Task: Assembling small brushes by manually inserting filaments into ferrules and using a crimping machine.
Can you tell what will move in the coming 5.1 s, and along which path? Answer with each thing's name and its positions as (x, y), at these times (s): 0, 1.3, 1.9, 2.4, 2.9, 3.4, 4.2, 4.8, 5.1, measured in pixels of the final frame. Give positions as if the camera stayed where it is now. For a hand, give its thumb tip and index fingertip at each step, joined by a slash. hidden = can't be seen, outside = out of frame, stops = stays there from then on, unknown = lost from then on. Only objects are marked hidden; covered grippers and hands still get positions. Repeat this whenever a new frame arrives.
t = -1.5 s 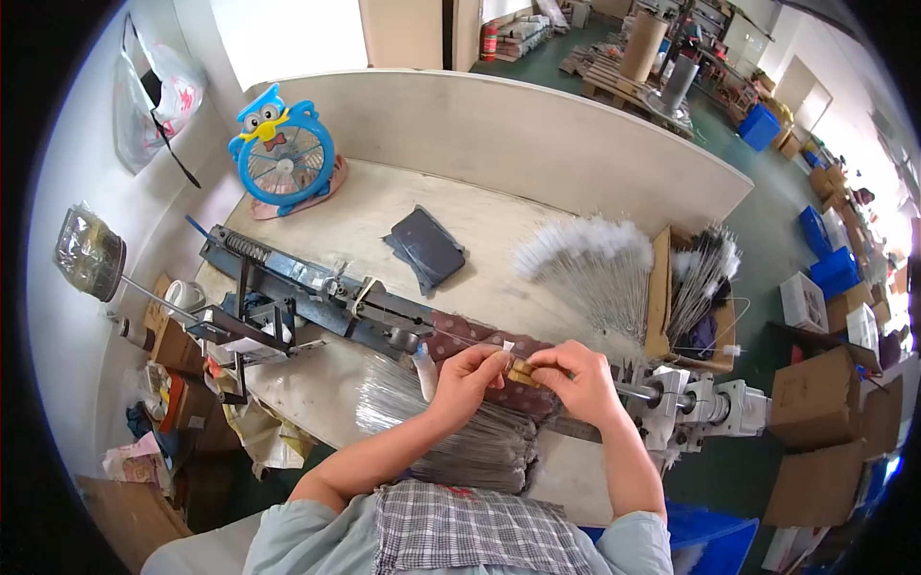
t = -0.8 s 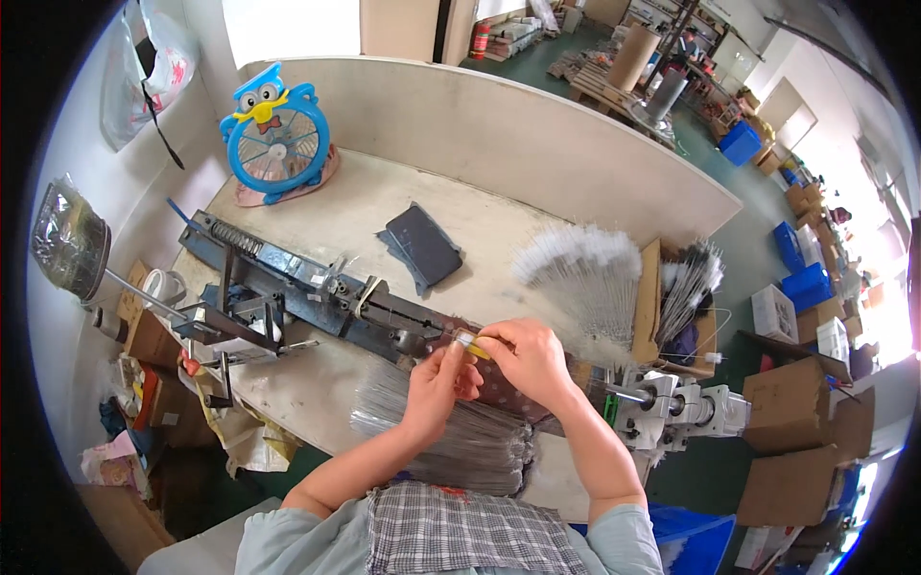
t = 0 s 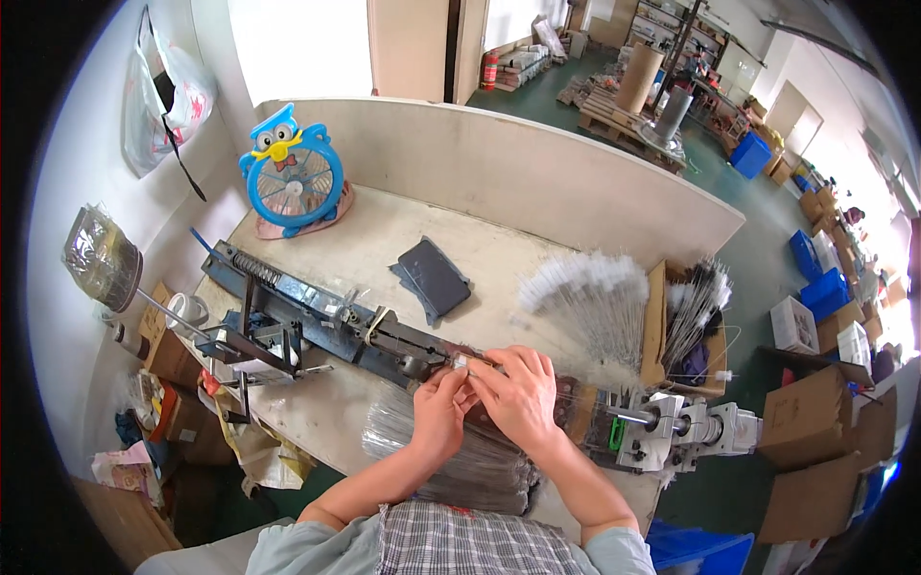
yellow brass bristle holder: (466, 365) (469, 366) (472, 368) (472, 367) (468, 375) (468, 391) stops
white-wrapped clamp lever: (437, 402) (437, 402) (437, 402) (437, 402) (437, 402) (437, 402) (449, 407) (387, 375) (387, 375)
black bristle cutter crank: (240, 407) (240, 407) (240, 407) (240, 407) (240, 407) (233, 389) (238, 405) stops
wire-stem brush with white bristles: (462, 362) (468, 368) (470, 366) (472, 366) (501, 369) (521, 384) (521, 384) (521, 384) (516, 398)
wire-stem brush with white bristles: hidden hidden hidden hidden hidden hidden hidden (623, 355) (578, 328)
left hand: (459, 372)/(464, 372) (465, 373)/(466, 371) (462, 371)/(464, 369) (461, 370)/(470, 366) (435, 368)/(460, 364) (227, 392)/(242, 394) (435, 399)/(438, 391) (388, 382)/(425, 409) (564, 428)/(571, 415)
right hand: (480, 380)/(477, 362) (488, 383)/(485, 364) (481, 381)/(486, 357) (504, 386)/(509, 370) (512, 390)/(512, 379) (515, 458)/(519, 452) (546, 451)/(542, 442) (671, 388)/(664, 377) (629, 389)/(624, 375)

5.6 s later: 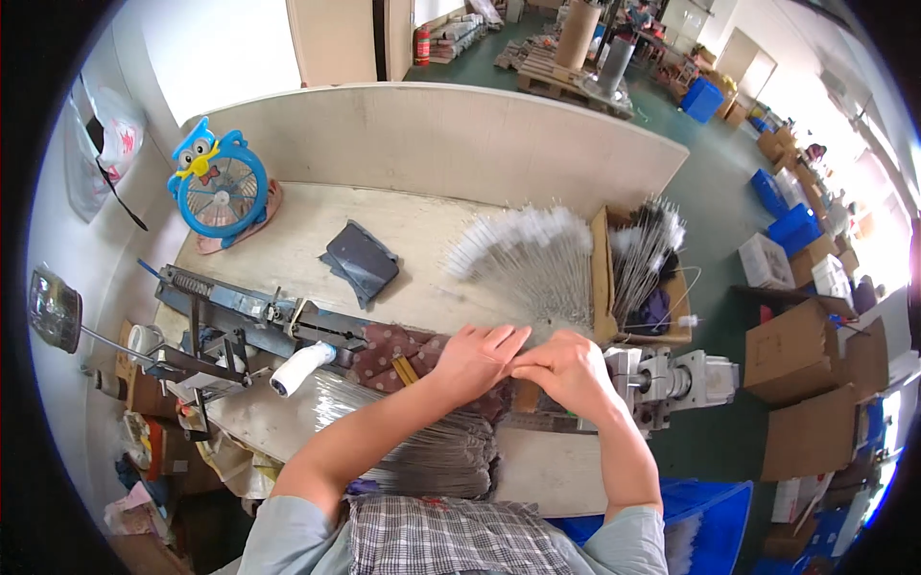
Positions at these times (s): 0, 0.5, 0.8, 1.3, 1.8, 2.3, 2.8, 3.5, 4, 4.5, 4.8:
yellow brass bristle holder: (406, 371) (406, 371) (404, 371) (402, 371) (419, 387) (410, 385) (458, 349) (411, 344) (413, 347) (394, 344) (401, 345)
white-wrapped clamp lever: (301, 368) (304, 370) (372, 389) stops
wire-stem brush with white bristles: (515, 356) (456, 359) (459, 361) (424, 358) (424, 358) (424, 358) (424, 358) (386, 343) (382, 345) (381, 345) (392, 347)
left hand: (512, 358)/(518, 334) (319, 372)/(340, 379) (356, 359)/(383, 383) (390, 373)/(397, 372) (304, 367)/(309, 368) (265, 381)/(272, 383) (432, 361)/(444, 363) (395, 352)/(409, 356) (370, 345)/(403, 341) (391, 352)/(394, 350) (396, 353)/(397, 349)
right hand: (521, 372)/(521, 364) (377, 348)/(384, 344) (385, 348)/(393, 346) (420, 378)/(419, 371) (415, 396)/(421, 382) (422, 392)/(413, 376) (467, 355)/(467, 342) (411, 342)/(416, 337) (407, 356)/(410, 336) (410, 359)/(404, 344) (417, 363)/(409, 343)

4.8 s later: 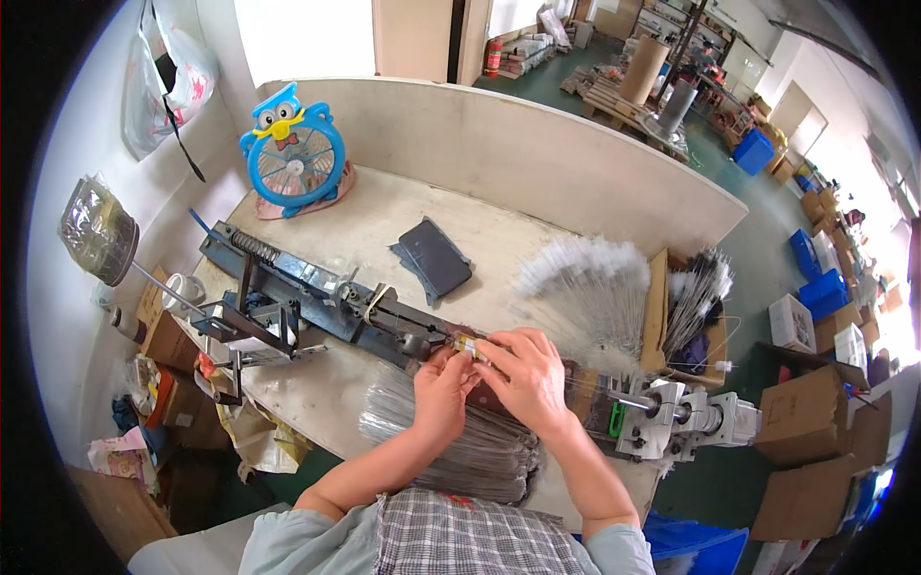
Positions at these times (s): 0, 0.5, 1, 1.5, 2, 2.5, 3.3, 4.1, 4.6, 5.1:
white-wrapped clamp lever: (437, 382) (437, 382) (437, 382) (437, 382) (437, 382) (437, 382) (437, 382) (454, 394) (395, 351) (409, 366)
wire-stem brush with white bristles: (471, 346) (462, 347) (464, 347) (456, 344) (461, 345) (476, 356) (525, 362) (525, 362) (525, 362) (583, 373)
left hand: (463, 353)/(465, 349) (461, 353)/(466, 349) (454, 351)/(465, 347) (463, 353)/(468, 348) (468, 353)/(469, 350) (421, 342)/(465, 348) (238, 376)/(249, 382) (458, 382)/(457, 376) (378, 355)/(420, 385) (577, 389)/(576, 378)
right hand: (485, 366)/(484, 345) (489, 365)/(490, 347) (478, 358)/(481, 338) (481, 363)/(479, 343) (488, 364)/(491, 345) (504, 374)/(508, 363) (523, 442)/(525, 433) (555, 443)/(546, 432) (624, 409)/(617, 398) (615, 372)/(614, 357)

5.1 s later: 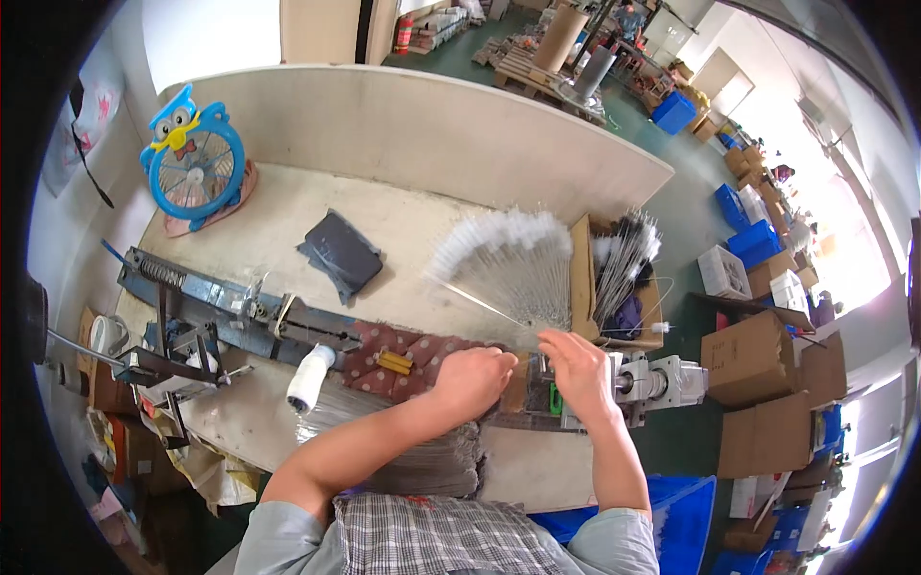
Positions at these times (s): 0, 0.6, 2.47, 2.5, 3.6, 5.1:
yellow brass bristle holder: (394, 362) (394, 362) (398, 387) (401, 388) (393, 325) (389, 341)
wire-stem brush with white bristles: (485, 305) (449, 358) (440, 354) (440, 354) (387, 338) (389, 342)
left hand: (512, 371)/(509, 359) (395, 409)/(401, 395) (232, 376)/(240, 380) (233, 377)/(241, 381) (381, 350)/(392, 350) (389, 349)/(388, 349)
right hand: (549, 349)/(546, 334) (406, 361)/(409, 353) (406, 391)/(405, 379) (408, 392)/(406, 379) (408, 333)/(410, 323) (413, 361)/(409, 342)

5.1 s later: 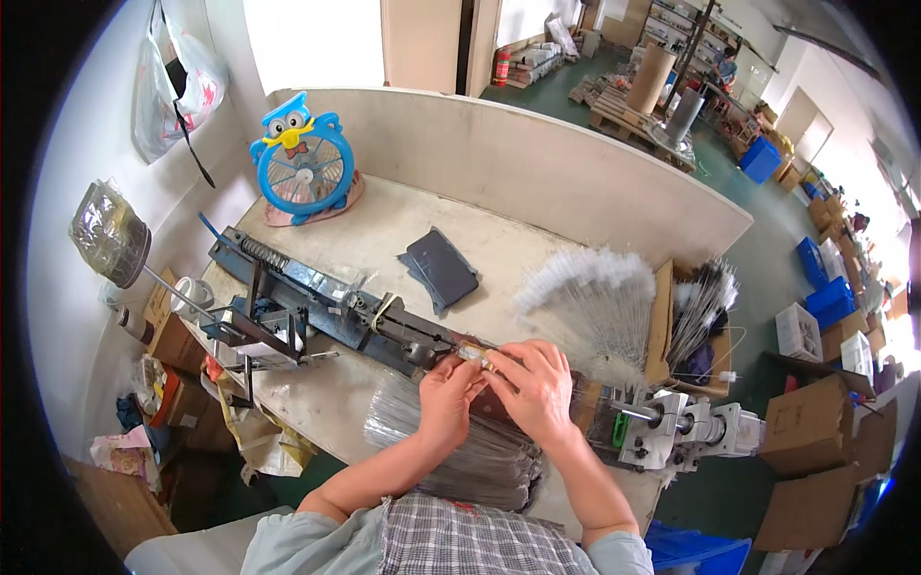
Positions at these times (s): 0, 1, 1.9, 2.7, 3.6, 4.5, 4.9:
yellow brass bristle holder: (473, 355) (478, 357) (480, 358) (476, 364) (479, 374) stops
white-wrapped clamp lever: (445, 392) (445, 392) (445, 392) (445, 392) (445, 392) (445, 391) (395, 363)
black bristle cutter crank: (245, 392) (245, 392) (245, 392) (245, 392) (221, 371) (244, 390) (244, 390)
wire-stem brush with white bristles: (473, 355) (478, 357) (475, 358) (485, 366) (534, 377) stops
left hand: (473, 361)/(472, 361) (475, 365)/(477, 360) (464, 360)/(471, 361) (431, 354)/(468, 357) (210, 373)/(222, 377) (450, 360)/(469, 373) (412, 381)/(445, 412)
right hand: (494, 375)/(494, 357) (493, 375)/(494, 358) (486, 370)/(488, 350) (507, 384)/(512, 376) (530, 458)/(528, 450) (550, 449)/(543, 436) (663, 400)/(662, 385)

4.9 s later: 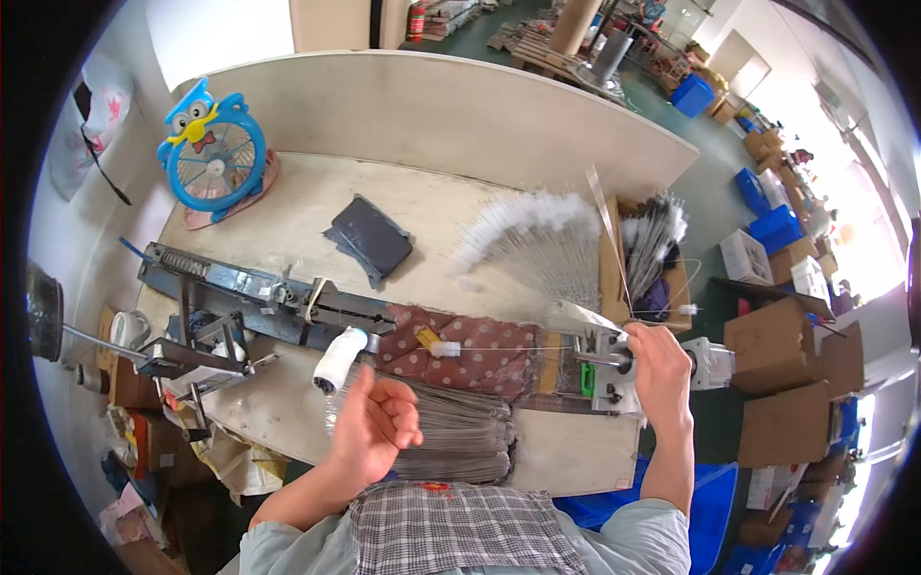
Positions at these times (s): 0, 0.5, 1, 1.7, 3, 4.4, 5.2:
yellow brass bristle holder: (429, 341) (429, 341) hidden hidden (439, 365) (436, 328) (415, 325)
white-wrapped clamp lever: (340, 359) (340, 359) (340, 359) (410, 374) (398, 371) hidden hidden
wire-stem brush with white bristles: (492, 348) (460, 339) hidden hidden hidden hidden hidden
wire-stem brush with white bristles: (593, 318) (532, 294) (477, 347) (499, 345) (477, 333) (422, 324) (412, 325)
left hand: (362, 370)/(404, 398) (522, 339)/(519, 335) (441, 390)/(440, 380) (411, 365)/(392, 380) (256, 366)/(264, 369) (416, 335)/(429, 342) (412, 335)/(420, 328)
right hand: (631, 346)/(629, 331) (575, 323)/(574, 311) (427, 347)/(435, 342) (410, 328)/(417, 325) (449, 369)/(444, 356) (442, 327)/(443, 318) (434, 340)/(429, 323)

